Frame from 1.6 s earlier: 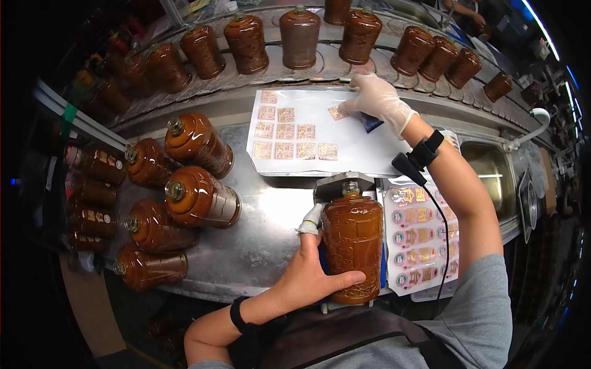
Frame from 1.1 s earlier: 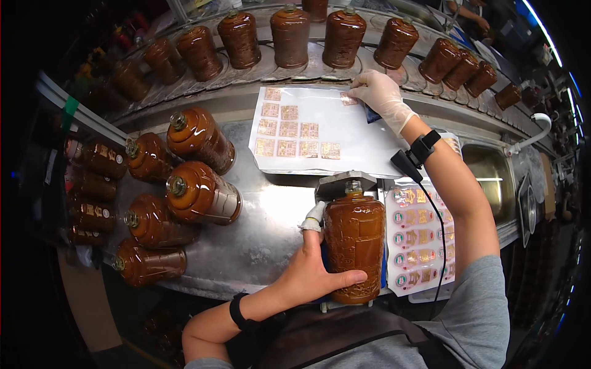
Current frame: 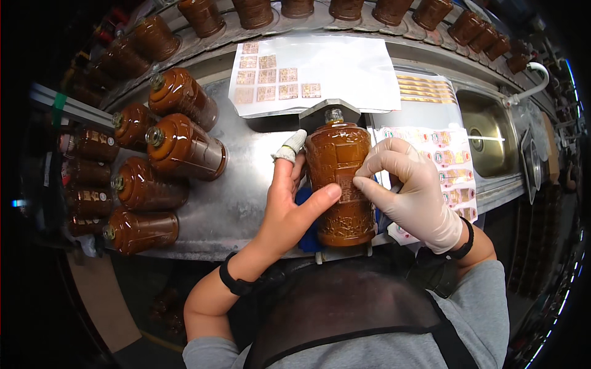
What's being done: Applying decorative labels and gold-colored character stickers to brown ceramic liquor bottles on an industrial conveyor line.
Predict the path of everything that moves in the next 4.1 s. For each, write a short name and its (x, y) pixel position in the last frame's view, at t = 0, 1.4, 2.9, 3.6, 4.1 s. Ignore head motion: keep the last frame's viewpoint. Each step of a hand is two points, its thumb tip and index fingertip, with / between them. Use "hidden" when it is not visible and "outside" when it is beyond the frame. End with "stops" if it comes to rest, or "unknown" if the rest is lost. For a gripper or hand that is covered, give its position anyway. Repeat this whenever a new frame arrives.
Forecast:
left hand: (338, 192)/(305, 135) (333, 179)/(303, 136) (341, 174)/(309, 135) (333, 187)/(301, 139) (339, 190)/(302, 139)

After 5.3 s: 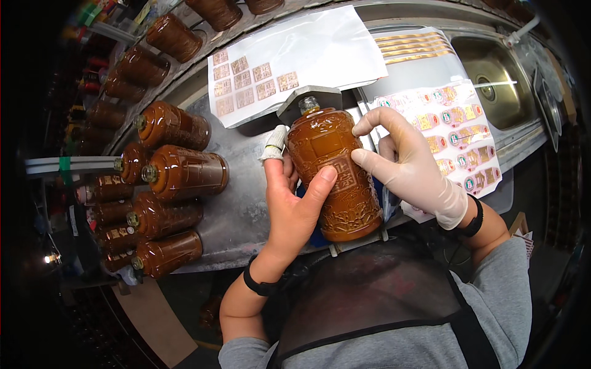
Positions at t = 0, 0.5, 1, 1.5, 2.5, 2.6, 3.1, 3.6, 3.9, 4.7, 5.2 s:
small square gold-character decal: (339, 174) (334, 174) (337, 174) (335, 174) (401, 82) (398, 84) (343, 195) (341, 174) stops
dark blue squeegee: hidden hidden hidden hidden (423, 106) (421, 108) (404, 232) (385, 219) stops
left hand: (331, 167)/(286, 129) (333, 187)/(288, 138) (335, 188)/(287, 136) unknown
right hand: (359, 155)/(361, 132) (352, 170)/(360, 159) (355, 169)/(360, 161) (356, 165)/(361, 159) (404, 76)/(409, 78) (406, 79)/(411, 81) (362, 187)/(369, 182) (359, 166)/(362, 153) (354, 175)/(366, 149) stops

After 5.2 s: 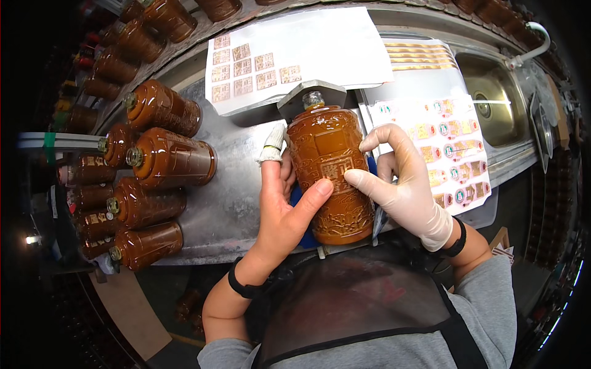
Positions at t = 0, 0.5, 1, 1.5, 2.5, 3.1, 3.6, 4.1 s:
dark blue squeegee: (379, 223) (384, 221) (380, 224) (381, 224) (381, 223) (381, 225) (406, 146) (383, 166)
left hand: (328, 180)/(291, 132) (312, 175)/(284, 130) unknown
right hand: (351, 177)/(367, 151) (364, 159)/(366, 144) (353, 181)/(364, 151) (354, 180)/(365, 150) (351, 169)/(365, 149) (353, 176)/(364, 150) (410, 131)/(398, 119) (378, 163)/(382, 132)

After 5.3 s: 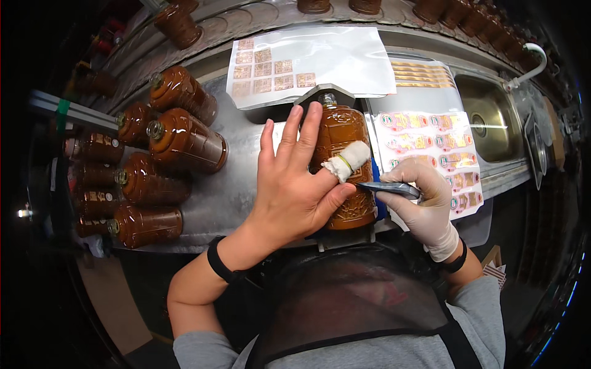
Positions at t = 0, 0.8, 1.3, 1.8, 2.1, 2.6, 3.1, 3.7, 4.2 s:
brown liquor bottle: (340, 163) (339, 161) (339, 161) (336, 164) (334, 163) (333, 162) (334, 163) (328, 165) (336, 161)
long gold-character decal with round emblems: (446, 121) (446, 121) (446, 121) (446, 121) (446, 121) (446, 121) (445, 121) (469, 128) (456, 134)
dark blue squeegee: (388, 188) (381, 114) (346, 216) (382, 142) (386, 144) (441, 164) (468, 144) (482, 145) (492, 172)
left hand: (350, 188)/(347, 154) (308, 175)/(307, 146) (302, 196)/(297, 159) (329, 204)/(319, 160) (329, 223)/(306, 169) (333, 217)/(344, 173) (332, 224)/(337, 174) (332, 236)/(297, 165) (337, 212)/(317, 162)
right hand: (381, 194)/(388, 180) (367, 127)/(366, 108) (365, 226)/(351, 222) (380, 145)/(382, 128) (381, 144)/(386, 126) (440, 130)/(437, 135) (465, 121)/(468, 124) (484, 132)/(489, 134) (481, 138)/(484, 137)

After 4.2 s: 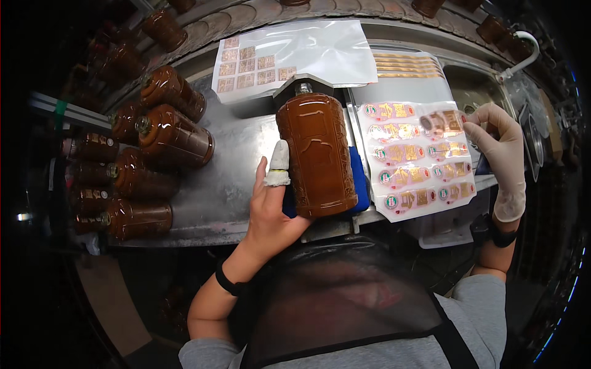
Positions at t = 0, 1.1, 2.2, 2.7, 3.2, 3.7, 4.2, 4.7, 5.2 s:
long gold-character decal with round emblems: (442, 123) (322, 154) stops
dark blue squeegee: (482, 161) (371, 135) (368, 131) (368, 132) (368, 132) (366, 135) (362, 135) (374, 140) (361, 148)
left hand: (318, 205)/(295, 153) (325, 184)/(298, 147) (328, 185)/(293, 133) (328, 188)/(295, 140) unknown
right hand: (469, 126)/(472, 124) (323, 110)/(332, 104) (316, 103)/(325, 100) (315, 104)/(325, 102) (315, 104)/(325, 102) (313, 105)/(324, 104) (311, 105)/(323, 102) (331, 98)/(340, 95) (319, 110)/(332, 102)

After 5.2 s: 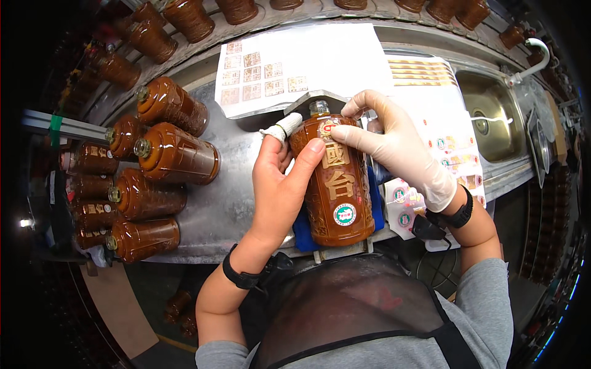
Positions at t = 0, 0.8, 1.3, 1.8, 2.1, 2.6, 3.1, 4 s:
dark blue squeegee: (380, 171) hidden hidden hidden hidden hidden hidden (391, 234)
left hand: (320, 142)/(302, 117) (322, 141)/(302, 117) (332, 152)/(298, 117) (330, 192)/(294, 145) (327, 192)/(293, 145) (327, 181)/(299, 143) (320, 187)/(294, 148) (356, 199)/(298, 140)
right hand: (337, 130)/(348, 119) (344, 137)/(348, 118) (343, 154)/(349, 114) (355, 187)/(365, 137) (354, 190)/(364, 137) (352, 176)/(363, 135) (363, 177)/(364, 138) (368, 194)/(365, 148)

